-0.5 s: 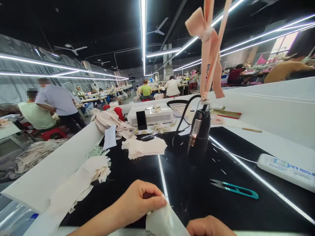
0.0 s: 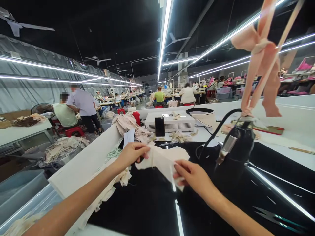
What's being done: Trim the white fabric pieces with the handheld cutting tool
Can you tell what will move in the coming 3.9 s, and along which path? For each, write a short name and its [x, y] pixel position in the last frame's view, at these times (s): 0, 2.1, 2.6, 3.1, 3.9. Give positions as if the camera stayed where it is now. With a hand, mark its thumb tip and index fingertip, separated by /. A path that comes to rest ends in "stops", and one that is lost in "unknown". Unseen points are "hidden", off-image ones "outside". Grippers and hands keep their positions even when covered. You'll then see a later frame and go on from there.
white fabric piece: [162, 161] [168, 154] stops
white fabric piece: hidden [180, 221] [190, 222] [182, 234] [188, 228]
left hand: [152, 147]/[150, 152] [193, 223]/[181, 203] [183, 214]/[176, 218] [190, 206]/[167, 220] [208, 212]/[190, 213]
right hand: [171, 157]/[169, 160] [177, 191]/[183, 211] [186, 202]/[188, 211] [185, 210]/[173, 209] outside

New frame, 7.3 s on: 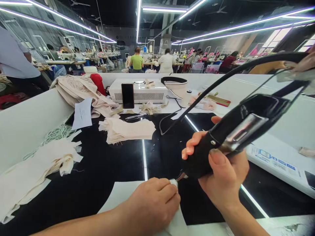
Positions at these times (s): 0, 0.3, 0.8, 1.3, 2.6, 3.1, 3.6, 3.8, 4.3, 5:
white fabric piece: [138, 200] [138, 199] [137, 199] [136, 199] [136, 199] [135, 200] [138, 186] [138, 183] stops
black handheld cutting tool: [234, 134] [229, 136] [231, 136] [230, 136] [231, 136] [226, 137] [280, 152] [285, 159] [283, 161] [286, 163]
left hand: [175, 197]/[174, 200] [175, 197]/[175, 199] [177, 198]/[176, 198] [177, 199]/[177, 196] [174, 198]/[175, 195] [173, 196]/[175, 195] [165, 179]/[168, 174] [187, 213]/[183, 203] [189, 221]/[181, 200] [189, 219]/[182, 201]
right hand: [206, 145]/[207, 141] [202, 147]/[204, 141] [203, 149]/[204, 141] [202, 149]/[205, 140] [202, 148]/[203, 143] [197, 149]/[201, 144] [230, 165]/[234, 145] [235, 172]/[237, 149] [237, 172]/[239, 149] [239, 172]/[240, 153]

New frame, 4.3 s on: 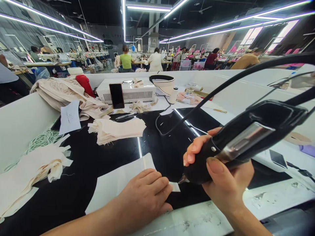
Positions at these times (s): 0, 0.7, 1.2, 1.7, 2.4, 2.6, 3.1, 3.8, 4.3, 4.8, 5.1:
black handheld cutting tool: [242, 141] [244, 143] [249, 149] [255, 154] [234, 140] [233, 141] [246, 143] [250, 149] [251, 145] [249, 143] [246, 142]
left hand: [178, 206]/[171, 189] [177, 204]/[172, 190] [175, 203]/[172, 191] [174, 202]/[169, 191] [175, 202]/[170, 191] [174, 202]/[169, 190] [174, 200]/[170, 190] [174, 200]/[169, 191] [174, 200]/[170, 191] [174, 204]/[172, 192] [173, 204]/[172, 192]
right hand: [205, 154]/[210, 135] [207, 154]/[211, 138] [209, 161]/[213, 142] [219, 164]/[223, 145] [198, 151]/[206, 135] [195, 150]/[204, 136] [209, 153]/[217, 137] [210, 158]/[219, 139] [210, 157]/[219, 139] [211, 154]/[218, 138] [206, 149]/[216, 137]

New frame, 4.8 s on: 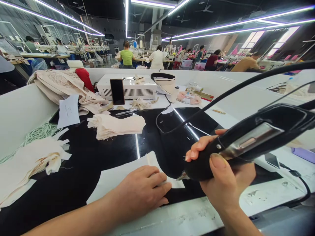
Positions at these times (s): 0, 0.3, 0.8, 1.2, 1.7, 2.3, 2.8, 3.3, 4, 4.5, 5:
white fabric piece: [132, 172] [132, 173] [132, 172] [131, 172] [142, 171] [150, 177] [135, 198] stops
black handheld cutting tool: [247, 141] [245, 140] [243, 145] [254, 149] [255, 149] [250, 148] [226, 138] [222, 137] [219, 137] [218, 142] [212, 148]
left hand: [170, 199]/[168, 187] [169, 198]/[169, 187] [169, 200]/[170, 186] [168, 199]/[167, 187] [163, 183]/[163, 180] [145, 175]/[142, 183] [158, 183]/[161, 171] [156, 199]/[160, 179] [156, 199]/[161, 179] [156, 199]/[164, 178] [154, 198]/[164, 175]
right hand: [210, 151]/[217, 136] [205, 146]/[215, 135] [203, 155]/[209, 139] [214, 156]/[220, 140] [213, 155]/[220, 139] [212, 155]/[217, 138] [194, 145]/[198, 140] [193, 149]/[195, 144] [189, 148]/[192, 138] [187, 154]/[191, 140] [184, 161]/[187, 145]

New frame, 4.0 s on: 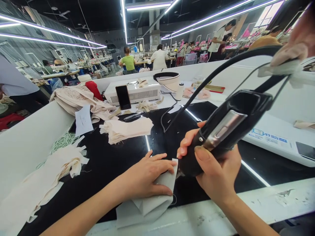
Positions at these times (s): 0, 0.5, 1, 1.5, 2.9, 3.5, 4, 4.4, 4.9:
white fabric piece: [151, 200] [151, 200] [150, 200] [162, 190] [151, 190] [160, 201] [162, 207] [158, 201] [159, 202]
black handheld cutting tool: [225, 131] [223, 136] [217, 143] [232, 135] [226, 156] [202, 122] [205, 124] [208, 124] [209, 126]
left hand: [171, 199]/[174, 179] [170, 199]/[177, 178] [168, 198]/[176, 175] [160, 188]/[158, 191] [151, 172]/[159, 168] [155, 180]/[164, 177] [158, 182]/[167, 181] [155, 182]/[165, 178] [154, 180]/[166, 176]
right hand: [194, 145]/[198, 135] [192, 151]/[197, 137] [189, 157]/[193, 142] [187, 152]/[204, 137] [196, 163]/[203, 143] [174, 133]/[185, 117] [173, 136]/[184, 120] [177, 135]/[188, 120] [176, 137]/[187, 122]

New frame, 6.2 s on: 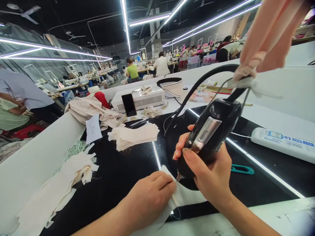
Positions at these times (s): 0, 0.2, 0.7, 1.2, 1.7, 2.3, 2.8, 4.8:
white fabric piece: [172, 197] [173, 196] [164, 182] [160, 179] [163, 183] [163, 184] [164, 182] [138, 131]
black handheld cutting tool: [209, 138] [207, 136] [245, 144] [256, 148] [246, 140] [234, 136] [222, 140] [209, 107]
left hand: [171, 190]/[178, 188] [171, 190]/[177, 188] [177, 192]/[181, 189] [179, 195]/[183, 191] [182, 197]/[185, 195] [182, 196]/[181, 196] [184, 199]/[184, 192] [128, 123]/[126, 121]
right hand: [178, 145]/[188, 141] [179, 144]/[190, 140] [193, 152]/[209, 149] [197, 153]/[213, 149] [192, 153]/[201, 136] [189, 147]/[198, 133] [184, 146]/[194, 133] [148, 124]/[151, 121]

